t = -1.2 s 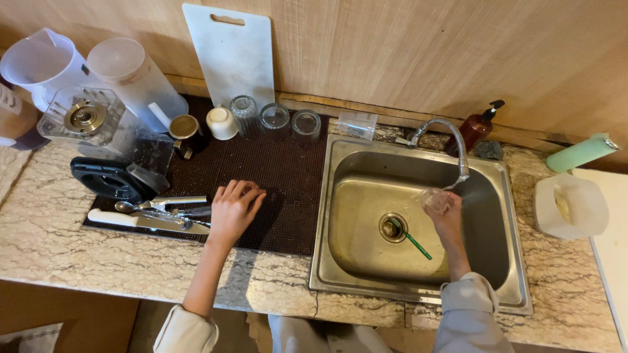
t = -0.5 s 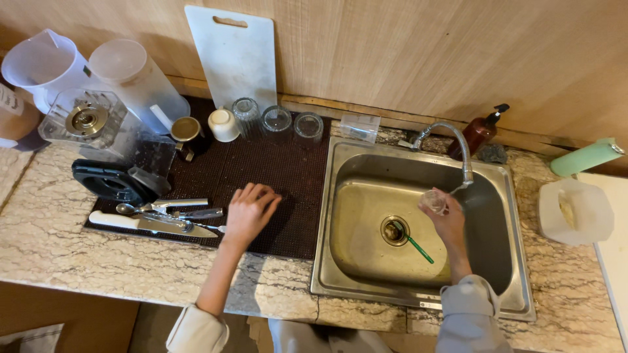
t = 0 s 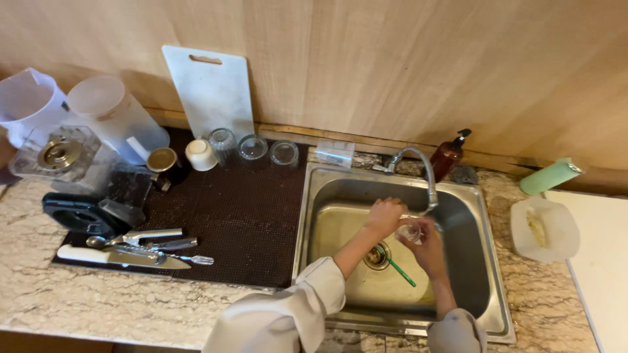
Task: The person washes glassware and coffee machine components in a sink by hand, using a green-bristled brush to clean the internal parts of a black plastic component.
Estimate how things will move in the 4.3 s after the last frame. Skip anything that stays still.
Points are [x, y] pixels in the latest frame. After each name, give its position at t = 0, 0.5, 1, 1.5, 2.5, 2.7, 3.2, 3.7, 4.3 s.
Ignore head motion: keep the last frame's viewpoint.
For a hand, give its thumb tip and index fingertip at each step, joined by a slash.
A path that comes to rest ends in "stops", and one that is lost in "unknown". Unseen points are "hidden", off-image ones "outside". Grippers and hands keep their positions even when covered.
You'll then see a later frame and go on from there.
small clear glass: [410, 230] [414, 231] [407, 225] [406, 225] [177, 206] [174, 209] [159, 212] stops
green toothbrush: [398, 269] [398, 269] [398, 269] [398, 269] [398, 269] [398, 269] [391, 267] [390, 272] [560, 235]
left hand: [408, 222]/[403, 215] [413, 221]/[409, 217] [389, 202]/[390, 203] [411, 241]/[405, 212] [187, 214]/[170, 196] [180, 218]/[172, 198] [203, 226]/[193, 207] [320, 268]/[318, 258] [396, 223]/[395, 221]
right hand: [395, 239]/[413, 223] [398, 240]/[417, 220] [396, 232]/[411, 219] [415, 223]/[405, 229] [380, 255]/[378, 252] [389, 267]/[388, 261] [398, 278]/[402, 277] [395, 278]/[397, 265] [576, 250]/[577, 249]

